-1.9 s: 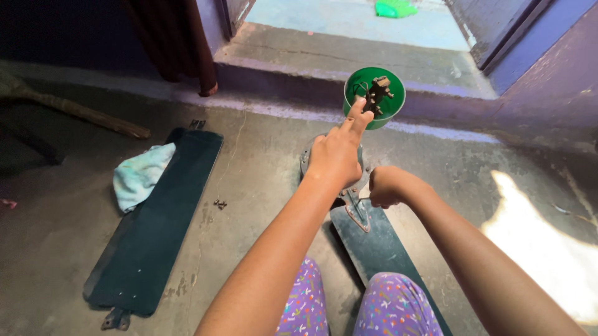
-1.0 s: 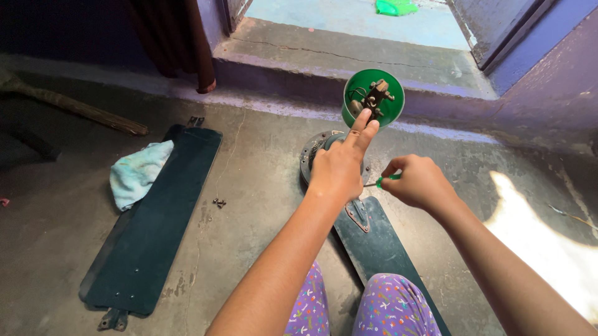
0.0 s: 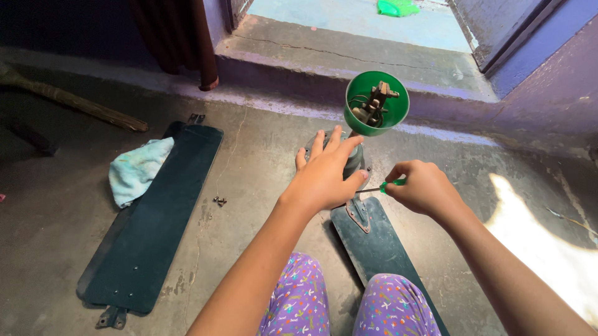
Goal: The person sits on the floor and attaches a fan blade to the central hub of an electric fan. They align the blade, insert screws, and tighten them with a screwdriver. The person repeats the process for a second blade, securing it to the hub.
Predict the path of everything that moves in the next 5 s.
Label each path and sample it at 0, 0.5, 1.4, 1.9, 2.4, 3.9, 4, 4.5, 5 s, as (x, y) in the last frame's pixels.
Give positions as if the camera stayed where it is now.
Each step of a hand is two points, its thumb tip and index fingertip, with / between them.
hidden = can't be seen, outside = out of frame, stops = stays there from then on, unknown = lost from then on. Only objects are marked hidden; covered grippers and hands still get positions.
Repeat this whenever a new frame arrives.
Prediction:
green-handled screwdriver: (383, 189) (398, 193) (381, 188) (393, 192) (383, 192) (393, 189) (388, 185) (383, 187) (381, 191)
left hand: (364, 178)/(359, 139) (366, 160)/(376, 108) (370, 176)/(389, 126) (362, 171)/(388, 126) (368, 171)/(388, 127) (372, 169)/(383, 131) (376, 172)/(384, 131) (372, 171)/(383, 134) (376, 167)/(385, 134)
right hand: (389, 190)/(392, 184) (405, 190)/(414, 196) (383, 191)/(400, 192) (393, 191)/(410, 193) (397, 188)/(394, 180) (401, 189)/(394, 175) (397, 188)/(389, 170) (381, 183)/(398, 189) (386, 191)/(393, 188)

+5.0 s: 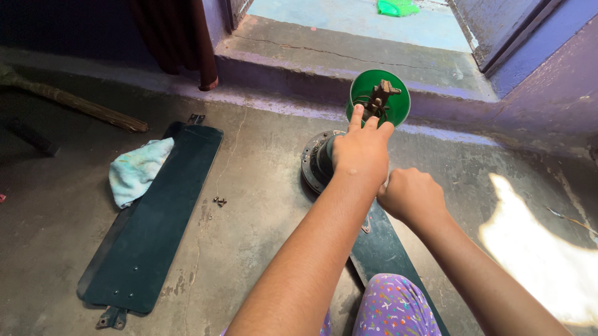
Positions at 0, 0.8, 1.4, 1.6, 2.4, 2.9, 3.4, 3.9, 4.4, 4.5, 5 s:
green-handled screwdriver: (381, 189) (423, 210) (382, 223) (381, 221) (376, 221) (374, 221) (367, 222) (363, 221) stops
small dark screw: hidden hidden hidden hidden hidden hidden hidden (318, 189) (321, 194) (317, 197) (257, 212)
left hand: (376, 165)/(385, 132) (364, 154)/(388, 121) (347, 198)/(348, 194) (349, 194)/(350, 192) (348, 191)/(344, 190) (348, 192)/(345, 189) (342, 194)/(338, 194) (319, 193)/(315, 194) (323, 203)/(318, 201) (317, 207)/(313, 202) (258, 218)/(254, 212)
right hand: (386, 190)/(392, 186) (418, 216)/(434, 224) (371, 227)/(374, 234) (371, 224)/(377, 232) (369, 225)/(377, 229) (367, 225)/(376, 229) (359, 229)/(374, 231) (359, 218)/(377, 211) (326, 200)/(324, 195) (321, 200)/(318, 196) (283, 213)/(285, 203)

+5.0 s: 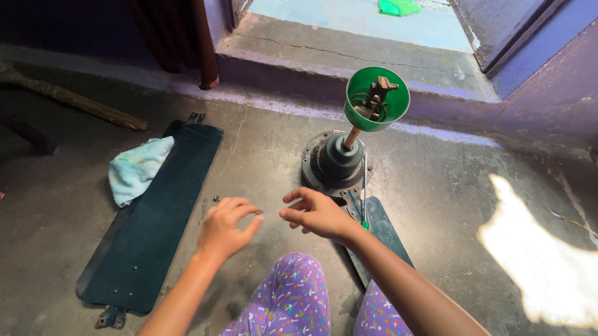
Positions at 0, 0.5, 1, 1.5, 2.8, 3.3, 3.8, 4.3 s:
green-handled screwdriver: (364, 219) (364, 219) (366, 218) (356, 217) (378, 204) (408, 216) (437, 208) (422, 210)
small dark screw: (259, 214) (214, 213) (210, 215) (200, 218) stops
left hand: (259, 220)/(256, 213) (219, 219)/(215, 213) (243, 207)/(240, 199) (362, 139)/(370, 110) (354, 122)/(364, 109) (360, 124)/(371, 109) (360, 128)/(375, 109) (348, 159)/(366, 136)
right hand: (284, 214)/(287, 204) (312, 230)/(313, 228) (344, 261)/(353, 222) (351, 256)/(352, 223) (389, 237)/(371, 207) (415, 232)/(404, 212) (432, 216)/(434, 209) (415, 216)/(420, 208)

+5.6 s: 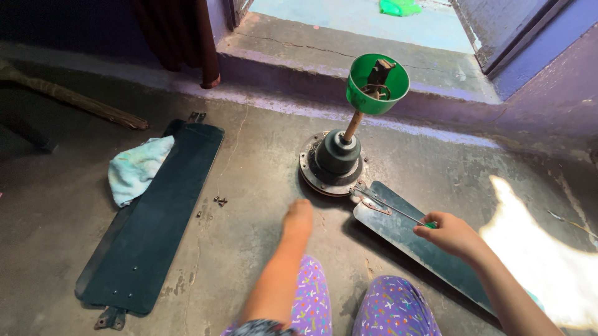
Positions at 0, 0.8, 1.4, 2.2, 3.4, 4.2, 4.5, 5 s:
green-handled screwdriver: (423, 224) (360, 230) (341, 224) (416, 197) (410, 194) (412, 189) (412, 193) (400, 178)
left hand: (303, 211)/(304, 207) (196, 229)/(198, 225) (191, 216)/(192, 199) (314, 169)/(319, 133) (356, 145)/(385, 106) (355, 144)/(384, 108) (355, 144)/(385, 107) (362, 141)/(389, 106)
right hand: (414, 229)/(422, 225) (358, 240)/(361, 228) (341, 234)/(341, 223) (420, 202)/(420, 192) (417, 192)/(413, 192) (420, 187)/(415, 190) (421, 190)/(417, 194) (411, 177)/(407, 177)

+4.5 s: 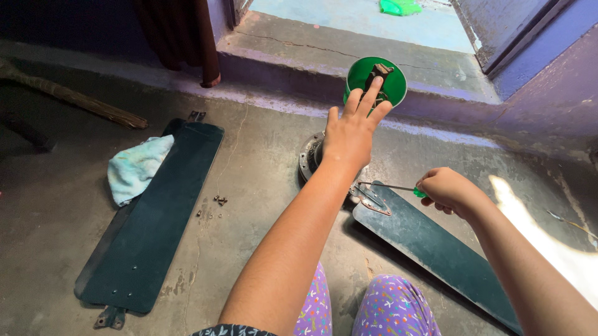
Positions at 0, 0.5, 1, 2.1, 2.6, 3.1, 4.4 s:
green-handled screwdriver: (414, 190) (401, 175) (397, 171) (414, 148) (396, 149) (397, 151) (405, 148)
right hand: (423, 187)/(418, 191) (413, 175)/(409, 174) (406, 175)/(405, 161) (429, 131)/(439, 129) (400, 156)/(412, 145) (397, 133)/(415, 143) (415, 143)/(423, 139)

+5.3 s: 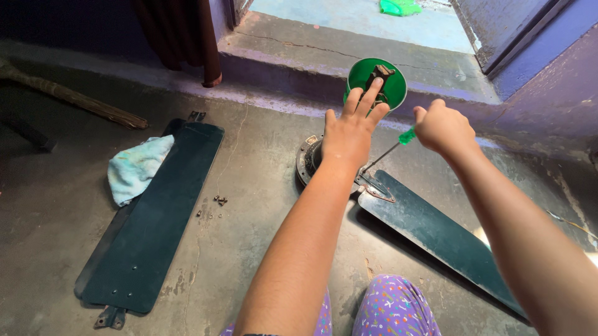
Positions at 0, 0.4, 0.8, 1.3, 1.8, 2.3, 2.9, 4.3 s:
green-handled screwdriver: (401, 142) (419, 150) (422, 147) (411, 147) (412, 141) (397, 140) (400, 143) (406, 141)
right hand: (418, 108)/(437, 112) (432, 134)/(444, 127) (442, 125)/(450, 115) (413, 136)/(423, 133) (418, 130)/(427, 130) (404, 118)/(413, 95) (412, 134)/(408, 122) (423, 115)/(420, 93)

